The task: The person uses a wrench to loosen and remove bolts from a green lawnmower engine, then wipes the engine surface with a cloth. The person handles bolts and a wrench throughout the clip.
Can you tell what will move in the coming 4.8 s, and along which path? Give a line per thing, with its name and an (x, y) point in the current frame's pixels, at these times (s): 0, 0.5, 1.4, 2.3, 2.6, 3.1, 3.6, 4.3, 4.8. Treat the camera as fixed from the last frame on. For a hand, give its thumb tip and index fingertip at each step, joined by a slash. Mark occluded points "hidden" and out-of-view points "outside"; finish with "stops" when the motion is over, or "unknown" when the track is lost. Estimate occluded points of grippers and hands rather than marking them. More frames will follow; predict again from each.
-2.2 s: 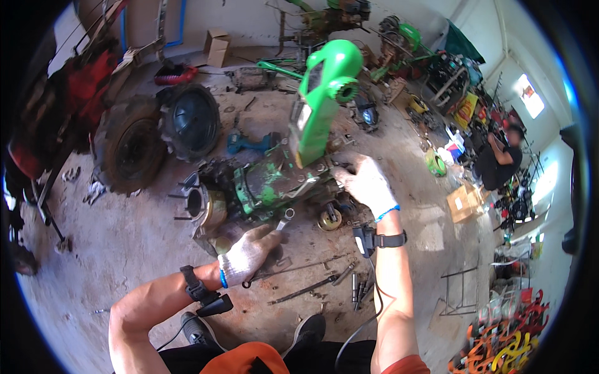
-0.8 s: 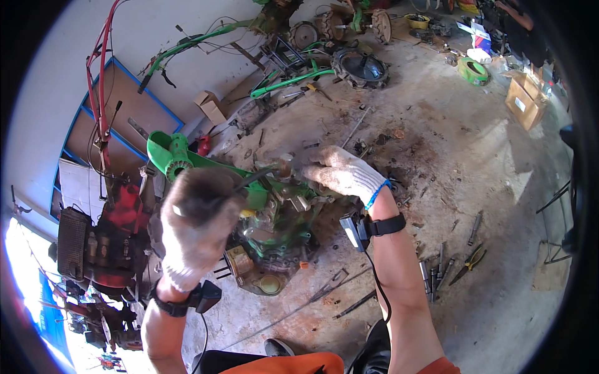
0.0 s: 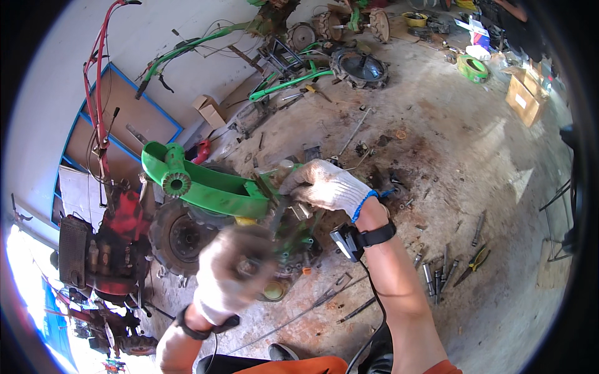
silver combination wrench: (272, 224) (313, 213) (293, 302) (306, 301) (323, 300) hidden hidden hidden hidden
left hand: (270, 260)/(266, 246) (303, 291)/(314, 281) (284, 311)/(286, 305) (313, 302)/(311, 300) (334, 290)/(330, 290) (345, 268)/(345, 263) (347, 262)/(347, 255) (337, 260)/(338, 253) (329, 264)/(332, 256)
right hand: (297, 195)/(286, 190) (338, 156)/(324, 144) (447, 339)/(450, 337) outside/(438, 371) outside outside outside outside outside

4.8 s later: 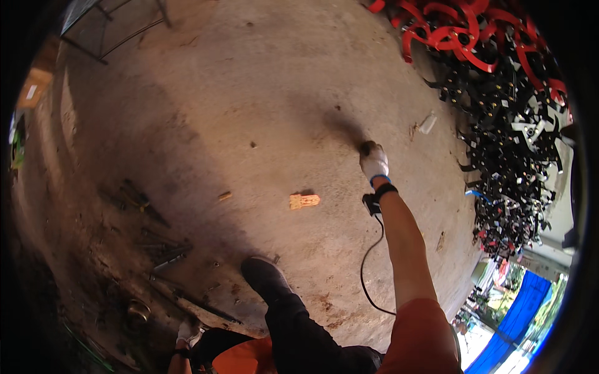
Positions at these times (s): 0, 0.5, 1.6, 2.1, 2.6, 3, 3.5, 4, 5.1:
small metal bolt: (365, 148) (229, 259) (181, 245) (118, 281) hidden hidden hidden hidden hidden
left hand: (200, 319)/(194, 314) (204, 311)/(197, 307) (208, 303)/(204, 301) (219, 351)/(207, 347) (206, 350)/(204, 342) (154, 332)/(154, 328) (109, 336)/(108, 334) outside outside/(152, 373)
right hand: (360, 151)/(363, 147) (231, 269)/(223, 261) (190, 258)/(183, 246) (133, 285)/(120, 278) (102, 224)/(92, 209) (110, 220)/(94, 206) (107, 223)/(91, 210) (101, 207)/(94, 191) outside

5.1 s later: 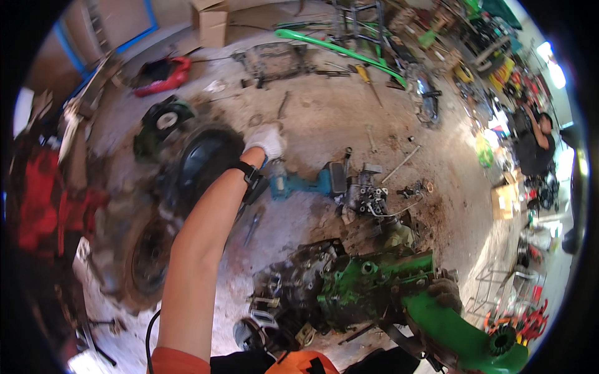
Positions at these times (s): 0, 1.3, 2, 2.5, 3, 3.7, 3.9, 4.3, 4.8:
small dark wrench: (283, 105) (313, 123) (309, 155) (319, 159) (314, 139) hidden hidden hidden hidden
dark ring wrench: (347, 160) (347, 160) (347, 160) (346, 158) (332, 139) (304, 158) (315, 156) (342, 142) (262, 211)
teal cordless impact wrench: (304, 182) (304, 182) (327, 183) (321, 159) (321, 159) (291, 170) (299, 165) (328, 156) (331, 145)
left hand: (286, 137)/(278, 132) (317, 111)/(312, 103) (344, 190)/(335, 173) (346, 172)/(343, 170) (341, 169)/(348, 165) (298, 174)/(295, 167) (306, 168)/(304, 163) (337, 154)/(330, 150) (265, 219)/(258, 215)
right hand: (417, 309)/(431, 299) (412, 339)/(422, 333) (413, 335)/(419, 325) (413, 336)/(419, 326) (410, 328)/(427, 318) (414, 319)/(426, 304) (416, 321)/(426, 306) (409, 328)/(428, 308) (403, 333)/(413, 294)

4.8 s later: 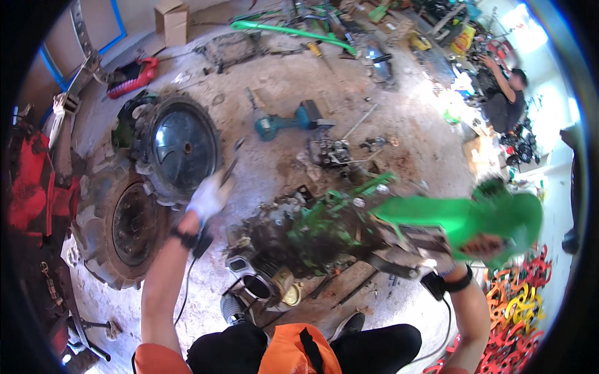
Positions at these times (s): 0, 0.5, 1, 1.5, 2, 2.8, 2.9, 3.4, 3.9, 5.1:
dark ring wrench: (229, 170) (180, 217) (491, 319) (483, 266) (446, 241) (450, 241) (466, 243) (486, 229) (466, 227) (439, 233)
left hand: (233, 179)/(227, 179) (183, 211)/(184, 199) (493, 365)/(487, 371) (448, 272)/(451, 246) (394, 260)/(414, 235) (405, 256)/(421, 234) (429, 251)/(441, 233) (462, 228)/(473, 215) (431, 238)/(447, 214) (399, 245)/(406, 224)
right hand: (387, 259)/(384, 213) (397, 229)/(396, 198) (459, 261)/(459, 232) (452, 230)/(447, 216) (399, 206)/(388, 193) (395, 211)/(385, 199) (399, 209)/(390, 196) (440, 233)/(435, 214) (431, 202)/(425, 182) (395, 206)/(383, 192)

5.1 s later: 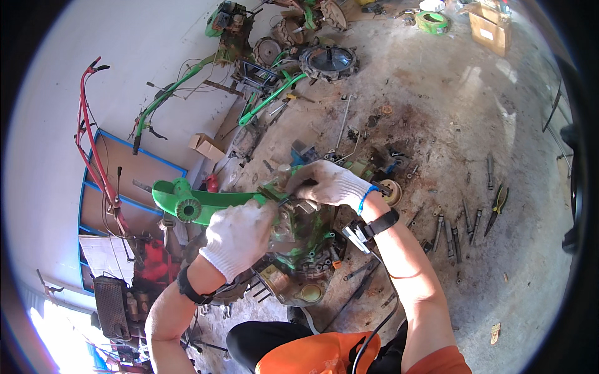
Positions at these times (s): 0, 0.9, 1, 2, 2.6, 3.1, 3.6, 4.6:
dark ring wrench: (284, 200) (280, 205) (281, 206) hidden hidden hidden hidden (270, 206)
left hand: (265, 225)/(272, 207) (271, 216)/(283, 201) (271, 218)/(283, 204) (282, 207)/(291, 205) (281, 198)/(292, 196) (277, 221)/(288, 217) (285, 211)/(281, 213) (245, 184)/(265, 200)
right hand: (299, 193)/(292, 188) (295, 212)/(286, 164) (296, 211)/(286, 165) (286, 213)/(280, 202) (287, 204)/(275, 193) (278, 236)/(267, 209) (280, 222)/(272, 204) (303, 220)/(287, 179)

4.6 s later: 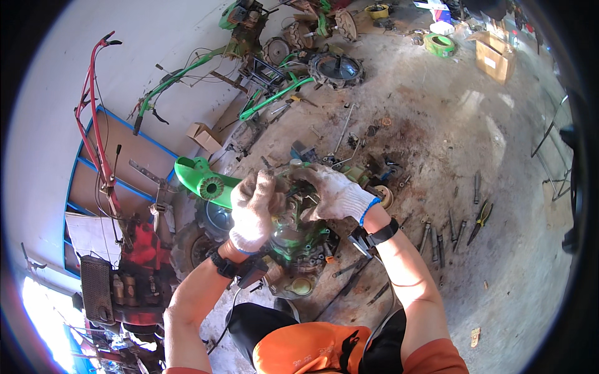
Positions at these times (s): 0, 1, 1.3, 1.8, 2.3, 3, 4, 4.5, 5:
dark ring wrench: (284, 194) (287, 193) hidden hidden hidden (299, 206) (323, 198) (334, 194) (322, 176)
left hand: (264, 171)/(278, 188) (249, 172)/(262, 191) (302, 205)/(301, 206) (300, 174)/(306, 190) (322, 194)/(320, 196) (247, 249)/(263, 179) (335, 230)/(340, 187) (199, 165)/(186, 143) (200, 169)/(183, 148)
right hand: (306, 213)/(295, 173) (311, 213)/(297, 183) (309, 216)/(296, 182) (305, 213)/(291, 184) (307, 208)/(290, 187) (290, 211)/(289, 201) (306, 206)/(301, 192) (351, 192)/(345, 189) (323, 157)/(319, 155)

